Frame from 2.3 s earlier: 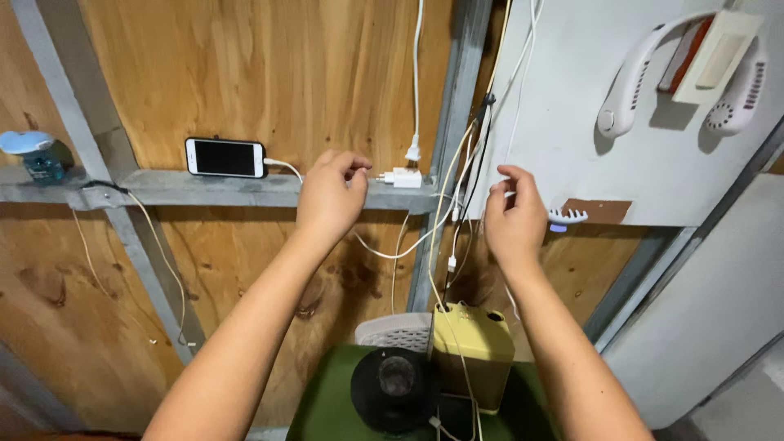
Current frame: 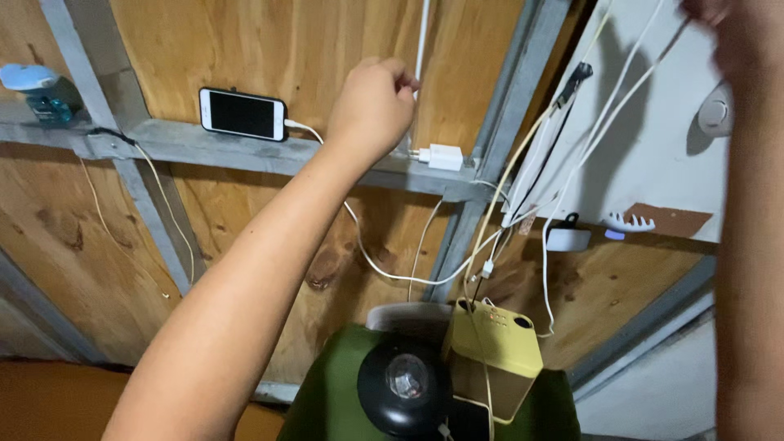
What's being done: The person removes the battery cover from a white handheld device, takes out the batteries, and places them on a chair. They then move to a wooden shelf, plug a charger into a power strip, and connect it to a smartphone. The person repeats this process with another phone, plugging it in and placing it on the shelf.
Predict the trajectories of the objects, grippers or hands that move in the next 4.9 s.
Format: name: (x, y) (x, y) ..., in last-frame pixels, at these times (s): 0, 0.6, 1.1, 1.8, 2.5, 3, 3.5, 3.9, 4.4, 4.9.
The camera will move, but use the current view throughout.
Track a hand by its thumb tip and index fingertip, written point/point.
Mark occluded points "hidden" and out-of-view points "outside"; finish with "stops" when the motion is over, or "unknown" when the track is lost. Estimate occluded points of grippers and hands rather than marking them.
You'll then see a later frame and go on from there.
white smartphone in dark case: (243, 114) (243, 114) (243, 114) (243, 114) (243, 114) (243, 114) (243, 114) (243, 114) (241, 121) (237, 129)
white charger with cable: hidden (505, 177) (482, 212) (407, 176) (240, 205) (231, 217) (242, 224) (252, 212) (257, 219) (240, 240)
left hand: (407, 90)/(408, 87) (439, 198)/(441, 176) (469, 220)/(468, 199) (393, 186)/(391, 166) (227, 211)/(226, 186) (222, 201)/(245, 209) (245, 224)/(244, 211) (257, 222)/(236, 197) (254, 226)/(247, 205) (216, 207)/(232, 220)
right hand: outside (534, 170)/(517, 173) (510, 200)/(487, 208) (607, 146)/(619, 134) (256, 220)/(256, 191) (236, 234)/(234, 210) (301, 180)/(289, 161) (336, 135)/(328, 103) (332, 114)/(328, 102) (338, 123)/(339, 120)

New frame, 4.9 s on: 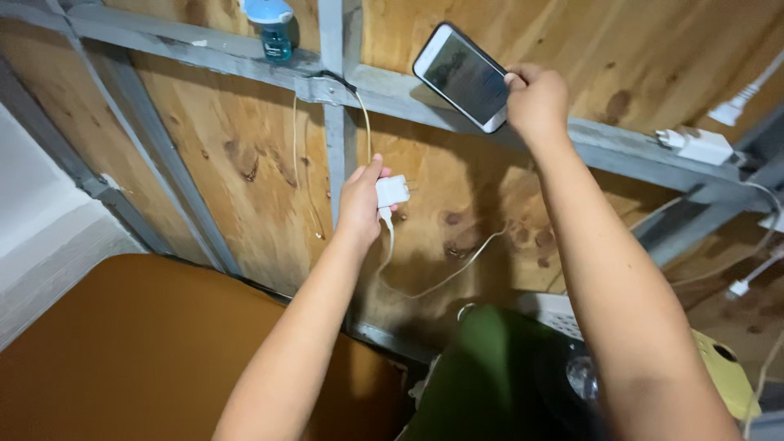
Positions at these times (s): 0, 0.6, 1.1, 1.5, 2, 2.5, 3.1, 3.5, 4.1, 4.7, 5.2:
white smartphone in dark case: (467, 77) (434, 193) (412, 202) (412, 196) (407, 195) (428, 228) (449, 247) (459, 253) (468, 255) (464, 261) (586, 256)
white charger with cable: (392, 191) (400, 232) (398, 235) (399, 233) (395, 236) (400, 262) (418, 276) (425, 281) (426, 281) (432, 323) (432, 295)
left hand: (377, 155)/(386, 170) (395, 186)/(410, 179) (386, 189)/(402, 196) (383, 189)/(401, 189) (380, 192)/(397, 193) (400, 214)/(417, 216) (431, 230)/(444, 234) (437, 237)/(454, 237) (429, 237)/(447, 233) (459, 288)/(466, 290) (445, 262)/(453, 266)
right hand: (508, 80)/(508, 76) (476, 181)/(463, 180) (457, 220)/(445, 214) (450, 237)/(438, 242) (448, 243)/(434, 239) (480, 227)/(476, 215) (494, 236)/(481, 217) (504, 239)/(484, 226) (499, 246)/(481, 240) (496, 248)/(472, 239) (620, 267)/(607, 249)

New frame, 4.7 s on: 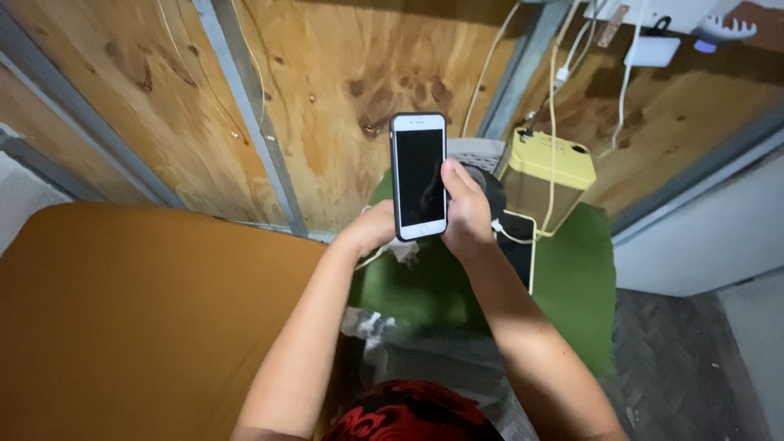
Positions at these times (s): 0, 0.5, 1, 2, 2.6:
white smartphone in dark case: (419, 176) (529, 152) (524, 208) (488, 221) (492, 229)
white charger with cable: (403, 250) (398, 223) (399, 212) (401, 207) (396, 202)
left hand: (423, 212)/(430, 214) (406, 189)/(414, 192) (402, 176)/(410, 178) (403, 171)/(411, 173) (397, 165)/(406, 164)
right hand: (450, 163)/(426, 160) (562, 159)/(549, 146) (545, 208)/(549, 202) (502, 221)/(506, 216) (530, 167)/(530, 155)

